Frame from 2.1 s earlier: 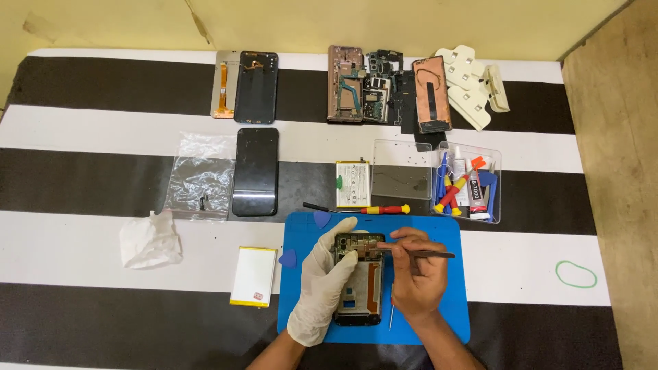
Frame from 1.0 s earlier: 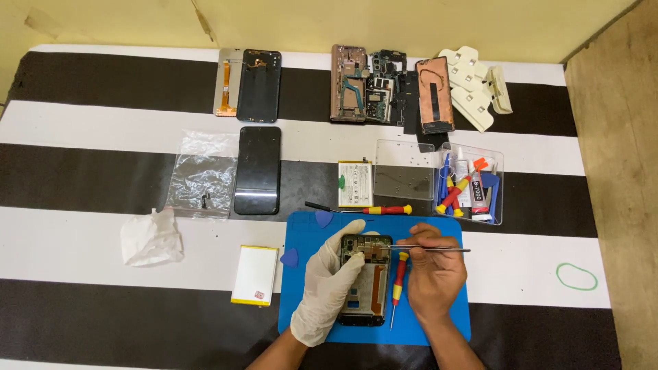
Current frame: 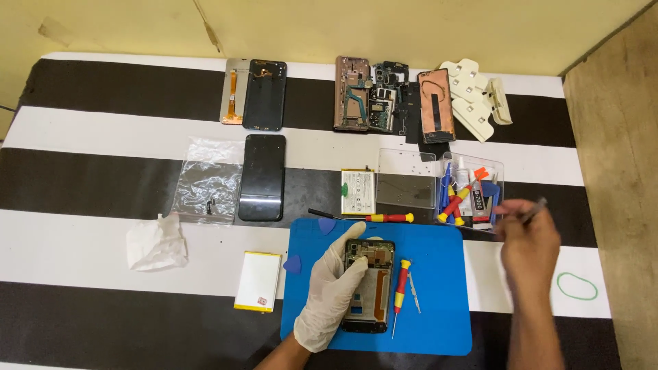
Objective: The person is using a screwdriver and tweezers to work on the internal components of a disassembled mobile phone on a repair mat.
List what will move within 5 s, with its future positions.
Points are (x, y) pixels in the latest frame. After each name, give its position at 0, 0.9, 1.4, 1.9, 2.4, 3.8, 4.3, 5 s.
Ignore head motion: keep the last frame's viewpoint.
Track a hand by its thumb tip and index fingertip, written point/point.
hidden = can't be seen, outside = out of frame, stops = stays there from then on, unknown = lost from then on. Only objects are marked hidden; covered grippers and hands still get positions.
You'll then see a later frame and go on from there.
metal tweezers: (528, 214) (509, 192) (507, 186) (502, 186) (500, 188) (527, 148) (507, 134) (524, 192)
cream plastic clamp clip: (472, 118) (472, 118) (472, 118) (472, 118) (472, 118) (472, 118) (477, 122) (475, 134)
right hand: (509, 221)/(502, 206) (502, 198)/(508, 184) (499, 191)/(501, 178) (495, 191)/(498, 179) (493, 192)/(492, 178) (514, 149)/(518, 147) (492, 139)/(500, 125) (510, 200)/(492, 197)

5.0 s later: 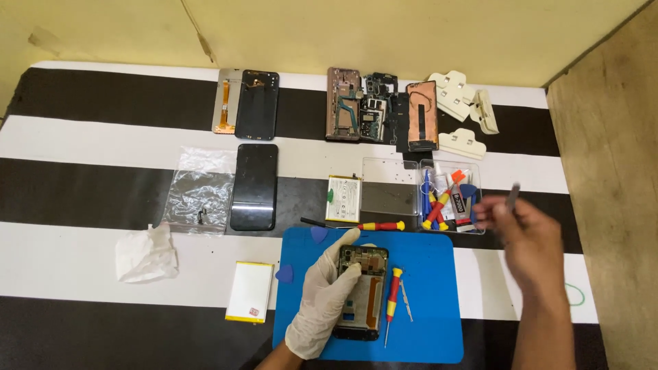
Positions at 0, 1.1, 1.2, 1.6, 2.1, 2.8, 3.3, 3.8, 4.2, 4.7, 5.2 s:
opened phone chassis with exposed circuit board: (361, 293) (362, 294) (362, 294) (364, 293) (363, 295) (354, 294) (319, 307) (307, 311) (305, 311) (306, 312) (316, 306)
metal tweezers: (511, 200) (436, 260) (433, 267) (425, 277) (402, 288) (451, 295) (442, 266) (438, 265) (436, 263) stops
left hand: (358, 263)/(355, 231) (359, 267)/(355, 234) (359, 267)/(355, 233) (360, 265)/(357, 234) (361, 267)/(359, 235) (347, 262)/(347, 227) (319, 265)/(363, 240) (314, 183)/(340, 177) (301, 186)/(325, 182) (303, 179)/(327, 178) (356, 307)/(412, 301)
right hand: (497, 208)/(480, 205) (424, 261)/(421, 254) (416, 268)/(417, 257) (406, 272)/(411, 265) (384, 283)/(390, 278) (430, 280)/(433, 276) (422, 258)/(430, 253) (417, 258)/(425, 252) (415, 256)/(424, 250) stops

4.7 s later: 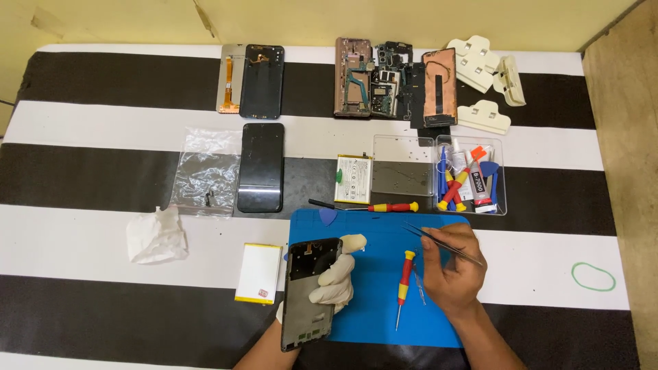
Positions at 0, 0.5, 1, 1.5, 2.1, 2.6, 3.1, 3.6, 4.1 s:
opened phone chassis with exposed circuit board: (311, 294) (311, 292) (351, 291) (363, 282) (366, 271) (368, 272) stops
metal tweezers: (446, 246) (445, 244) (448, 243) (445, 239) (437, 257) (429, 248) (433, 253) (425, 255) (421, 258)
left hand: (307, 158)/(332, 157) (353, 294)/(416, 289) (345, 247)/(355, 232) (357, 245)/(361, 224) (361, 239)/(363, 218) (364, 240)/(373, 217) (367, 243)/(373, 222) (372, 247)/(375, 222) (372, 246)/(374, 222)
right hand: (423, 239)/(433, 231) (423, 238)/(433, 230) (427, 237)/(437, 229) (426, 234)/(435, 225) (418, 252)/(429, 245) (408, 247)/(421, 241) (411, 249)/(422, 244) (405, 253)/(415, 245) (400, 255)/(405, 247)

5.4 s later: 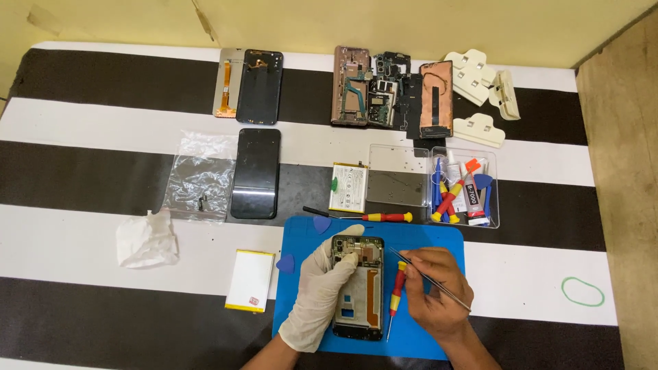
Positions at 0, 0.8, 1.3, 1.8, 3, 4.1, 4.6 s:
metal tweezers: (434, 282) (424, 279) (421, 283) (419, 283) (420, 282) (426, 283) (430, 279)
right hand: (408, 269)/(415, 261) (400, 269)/(408, 260) (399, 274)/(402, 267) (397, 274)/(399, 268) (398, 274)/(402, 267) (401, 274)/(404, 267) (405, 271)/(409, 265)

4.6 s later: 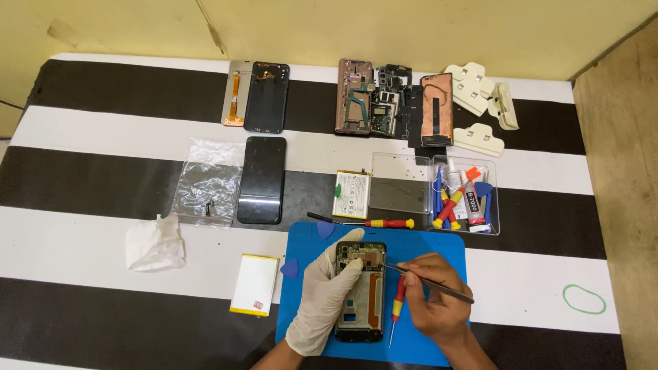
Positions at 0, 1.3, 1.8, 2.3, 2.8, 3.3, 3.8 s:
metal tweezers: (431, 284) (435, 279) (440, 277) (444, 281) (379, 285) (380, 292) (416, 279)
right hand: (407, 276)/(411, 270) (412, 274)/(416, 268) (419, 273)/(423, 263) (430, 273)/(423, 276) (374, 285)/(372, 262) (370, 278)/(371, 266) (395, 269)/(397, 259)

